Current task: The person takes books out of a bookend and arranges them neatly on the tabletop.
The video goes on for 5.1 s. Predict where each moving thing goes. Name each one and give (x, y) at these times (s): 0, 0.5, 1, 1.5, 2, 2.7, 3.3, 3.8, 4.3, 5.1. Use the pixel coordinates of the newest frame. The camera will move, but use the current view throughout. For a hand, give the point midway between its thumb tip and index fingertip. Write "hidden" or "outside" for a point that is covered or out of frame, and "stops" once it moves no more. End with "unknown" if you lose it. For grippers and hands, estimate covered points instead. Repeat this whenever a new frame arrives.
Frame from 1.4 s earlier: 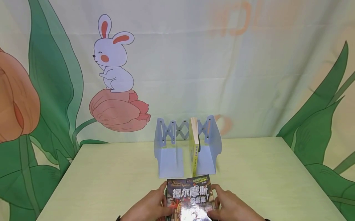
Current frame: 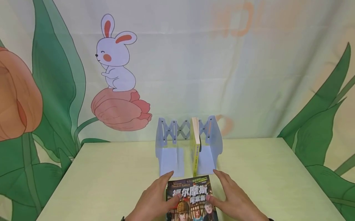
left hand: (174, 174) (182, 171) (185, 154) (187, 144) (188, 140) (191, 137) (189, 136) (188, 135) (187, 135) (184, 131)

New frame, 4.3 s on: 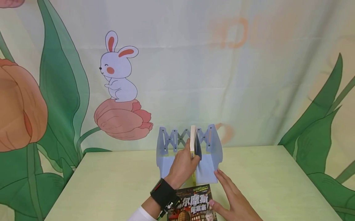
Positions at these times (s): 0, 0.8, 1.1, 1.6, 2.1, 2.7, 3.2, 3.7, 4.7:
yellow and white paperback book: (193, 152) (191, 148) (190, 146) (189, 144) (188, 142) (187, 138) (187, 135) (187, 133) (188, 139)
left hand: (187, 142) (185, 139) (184, 136) (183, 134) (182, 131) (181, 128) (181, 125) (177, 123) (176, 127)
right hand: (204, 175) (203, 172) (203, 170) (203, 166) (204, 163) (205, 159) (205, 151) (206, 145) (206, 141)

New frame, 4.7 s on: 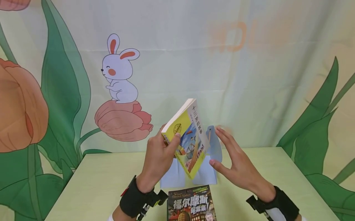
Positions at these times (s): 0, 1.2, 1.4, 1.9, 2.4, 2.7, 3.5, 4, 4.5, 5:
yellow and white paperback book: (187, 139) (198, 158) (199, 159) (199, 163) (200, 163) (201, 161) (204, 157) (200, 164) (198, 170) (196, 180)
left hand: (176, 127) (178, 132) (178, 132) (177, 135) (177, 135) (175, 134) (175, 148) (172, 153) (170, 157) (170, 162)
right hand: (205, 142) (209, 138) (209, 139) (207, 141) (209, 142) (211, 142) (215, 143) (212, 148) (209, 152) (207, 161)

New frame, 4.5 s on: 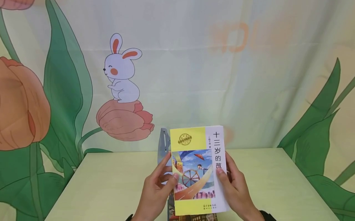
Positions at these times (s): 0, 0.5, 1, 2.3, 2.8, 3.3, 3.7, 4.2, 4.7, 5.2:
yellow and white paperback book: (199, 170) (197, 180) (196, 187) (195, 196) (194, 201) (194, 206) (194, 208) (194, 211) (194, 212) hidden
left hand: (172, 157) (171, 162) (170, 169) (170, 177) (171, 181) (171, 185) (171, 188) (171, 194) (172, 196) unknown
right hand: (211, 153) (208, 161) (206, 168) (203, 176) (201, 181) (200, 189) (201, 192) (202, 198) (203, 202) unknown

